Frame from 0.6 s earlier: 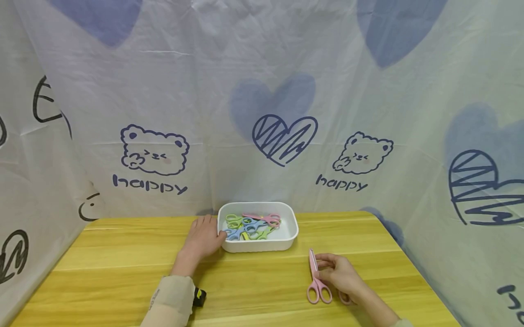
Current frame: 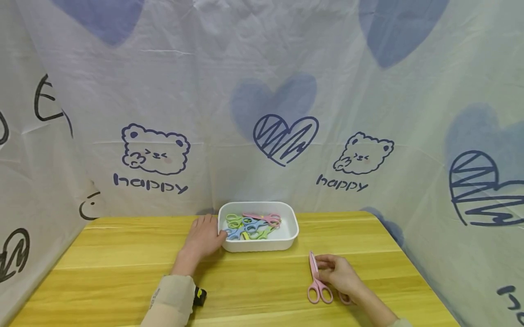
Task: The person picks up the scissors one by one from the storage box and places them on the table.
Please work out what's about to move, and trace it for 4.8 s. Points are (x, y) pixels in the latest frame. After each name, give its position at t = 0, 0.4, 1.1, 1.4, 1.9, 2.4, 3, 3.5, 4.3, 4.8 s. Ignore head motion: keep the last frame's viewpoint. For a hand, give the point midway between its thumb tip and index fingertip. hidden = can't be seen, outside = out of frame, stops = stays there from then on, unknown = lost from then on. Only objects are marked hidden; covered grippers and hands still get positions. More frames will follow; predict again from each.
right hand: (310, 261) (311, 262) (311, 263) (312, 264) (312, 263) (312, 250) (306, 231) (296, 221) (281, 213) (276, 207)

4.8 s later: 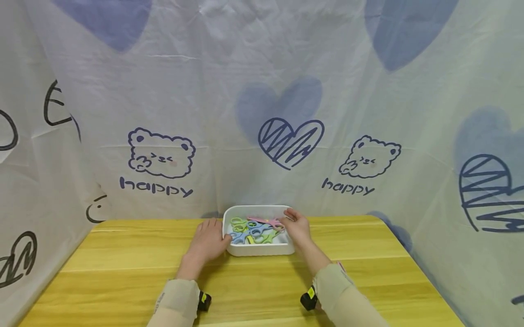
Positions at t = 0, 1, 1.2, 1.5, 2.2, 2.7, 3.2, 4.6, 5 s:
pink scissors: (269, 222) (268, 221) (267, 221) (267, 220) (260, 220) (259, 222) (257, 225) (267, 216) (276, 220)
right hand: (281, 210) (278, 211) (277, 212) (273, 215) (267, 217) (265, 217) (262, 220) (271, 212) (280, 218)

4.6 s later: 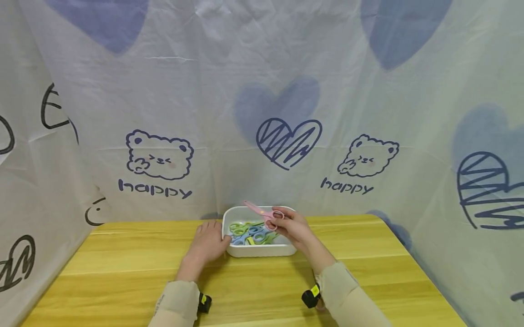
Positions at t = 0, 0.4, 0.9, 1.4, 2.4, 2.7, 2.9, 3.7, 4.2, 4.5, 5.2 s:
pink scissors: (266, 216) (276, 220) (289, 230) (295, 244) (297, 270) (295, 273) (295, 274) (292, 279) stops
right hand: (270, 212) (279, 218) (292, 227) (297, 241) (299, 265) (296, 267) (297, 268) (296, 273) (297, 274) (297, 276) (295, 280)

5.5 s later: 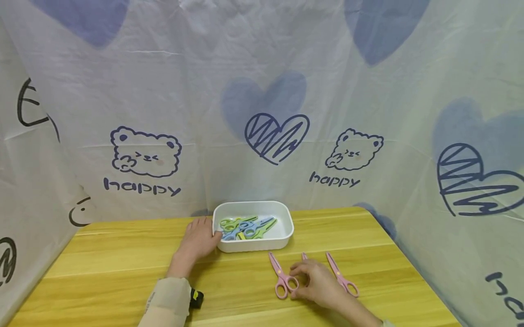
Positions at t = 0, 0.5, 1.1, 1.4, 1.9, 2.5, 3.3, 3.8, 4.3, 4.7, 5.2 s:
right hand: (287, 279) (288, 283) (279, 276) (278, 279) (279, 284) (279, 284) (274, 244) (262, 225) (258, 212) (255, 214) (254, 221)

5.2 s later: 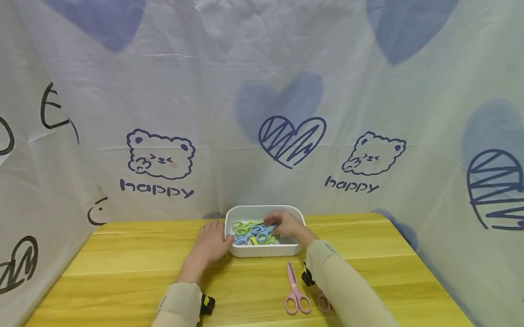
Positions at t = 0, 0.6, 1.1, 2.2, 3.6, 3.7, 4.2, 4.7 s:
light blue scissors: (267, 231) (265, 230) (264, 229) (265, 221) (268, 245) (268, 245) (266, 243) (258, 242)
left hand: (228, 228) (228, 227) (228, 227) (229, 228) (260, 226) (262, 229) (259, 232) (247, 233)
right hand: (266, 225) (265, 228) (263, 227) (264, 218) (268, 241) (268, 242) (269, 239) (278, 225)

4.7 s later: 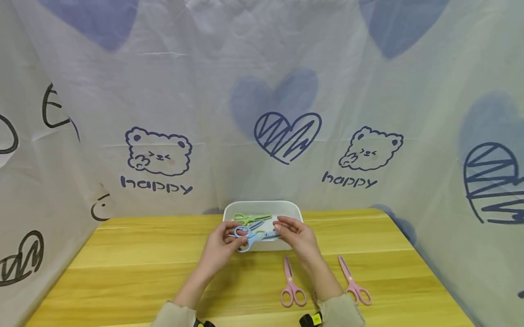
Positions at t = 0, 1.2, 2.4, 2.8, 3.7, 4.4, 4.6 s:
light blue scissors: (254, 237) (263, 232) (265, 276) (265, 277) stops
left hand: (244, 228) (247, 230) (226, 220) stops
right hand: (274, 220) (270, 222) (266, 254) (263, 257) stops

